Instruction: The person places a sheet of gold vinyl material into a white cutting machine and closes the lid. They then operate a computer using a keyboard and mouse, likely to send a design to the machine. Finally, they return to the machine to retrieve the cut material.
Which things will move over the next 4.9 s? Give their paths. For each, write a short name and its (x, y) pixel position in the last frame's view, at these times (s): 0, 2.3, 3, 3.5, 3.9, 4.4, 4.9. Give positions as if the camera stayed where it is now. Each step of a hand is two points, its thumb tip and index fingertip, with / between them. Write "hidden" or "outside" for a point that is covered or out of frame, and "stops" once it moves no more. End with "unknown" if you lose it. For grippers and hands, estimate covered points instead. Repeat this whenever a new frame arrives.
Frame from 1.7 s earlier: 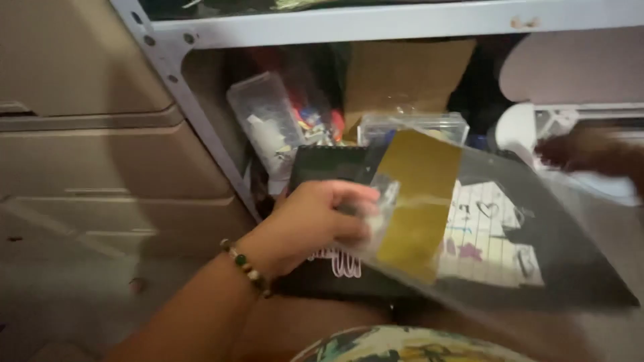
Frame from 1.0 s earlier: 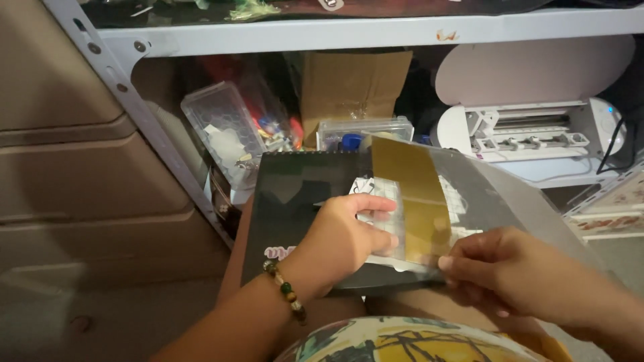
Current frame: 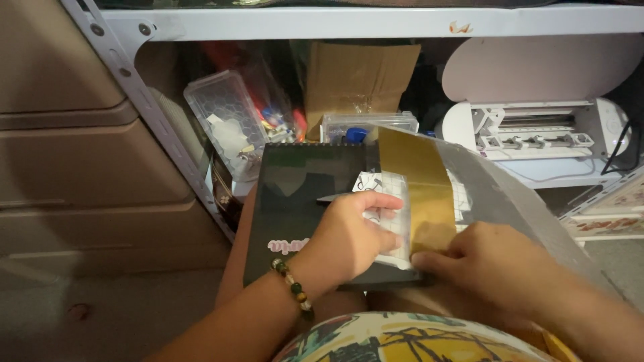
clear cutting mat with gold vinyl: (475, 203) (640, 247) (593, 215) (586, 212) (588, 208) (597, 217) (594, 216)
left hand: (398, 242)/(400, 208) (509, 185)/(517, 161) (499, 181)/(518, 178) (503, 183)/(518, 180) (509, 179)/(523, 177) (506, 194)/(499, 193) (494, 199)/(499, 194)

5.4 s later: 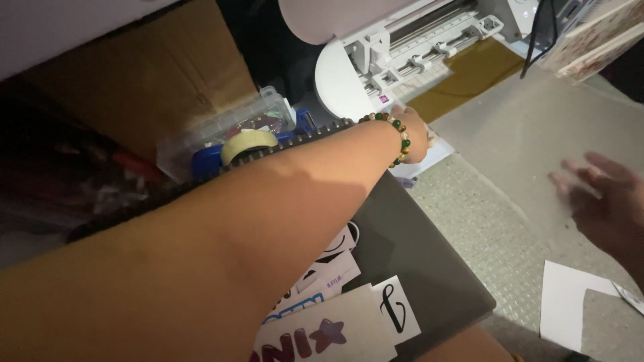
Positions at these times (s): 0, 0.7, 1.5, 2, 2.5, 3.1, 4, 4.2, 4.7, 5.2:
clear cutting mat with gold vinyl: (513, 131) (523, 146) (563, 177) (555, 171) (552, 175) (536, 184) (528, 163) (517, 165) (526, 152) (523, 145)
left hand: (409, 147)/(430, 135) (417, 124)/(407, 99) (500, 10)/(497, 4) outside/(473, 14) (464, 27)/(448, 46) (408, 83)/(402, 93) (403, 100)/(400, 110) (429, 76)/(425, 74) (442, 32)/(444, 34) (441, 34)/(444, 32)
right hand: (575, 182)/(583, 163) (607, 207)/(600, 183) unknown

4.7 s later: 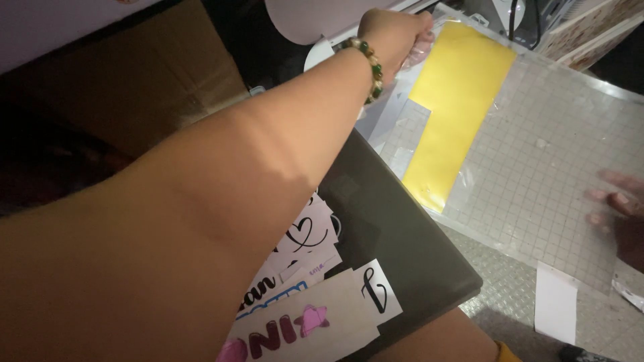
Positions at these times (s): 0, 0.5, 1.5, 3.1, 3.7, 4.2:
left hand: (427, 30)/(429, 32) (426, 32)/(429, 30) (425, 38)/(426, 36) (400, 63)/(409, 62) (413, 52)/(410, 67) (414, 69)/(412, 79)
right hand: (615, 192)/(600, 174) (610, 192)/(598, 173) (613, 197)/(600, 170) (617, 203)/(606, 176) (613, 202)/(603, 174) (611, 215)/(599, 187)

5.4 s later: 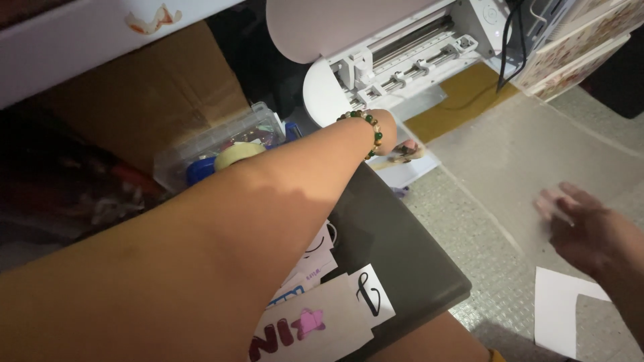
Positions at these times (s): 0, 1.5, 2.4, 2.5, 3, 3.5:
clear cutting mat with gold vinyl: (498, 146) (489, 138) stops
right hand: (563, 202)/(563, 189) (553, 178)/(552, 164) (551, 184)/(548, 168) (552, 183)/(546, 169) (550, 179)/(548, 164) (547, 179)/(547, 165)

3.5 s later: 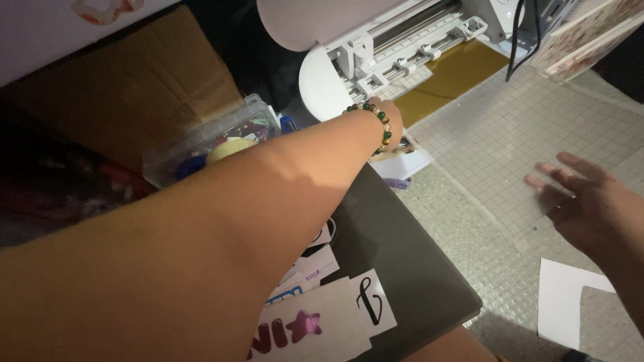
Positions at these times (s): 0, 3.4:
clear cutting mat with gold vinyl: (496, 129) (482, 114)
left hand: (384, 138)/(376, 139) (502, 159)/(526, 151)
right hand: (559, 173)/(559, 158) outside

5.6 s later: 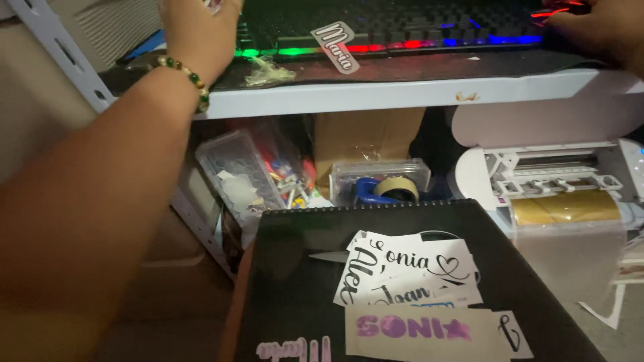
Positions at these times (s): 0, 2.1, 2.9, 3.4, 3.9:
black computer mouse with orange lights: (565, 14) (558, 12) (558, 16) (546, 24) (546, 22)
left hand: outside/(219, 3) (242, 8)/(223, 11) (247, 20)/(227, 15) (249, 20)/(229, 18) (249, 19)/(232, 21)
right hand: (538, 22)/(549, 13) (563, 31)/(566, 16) (533, 28)/(542, 10) (532, 26)/(537, 12) (528, 24)/(534, 10)

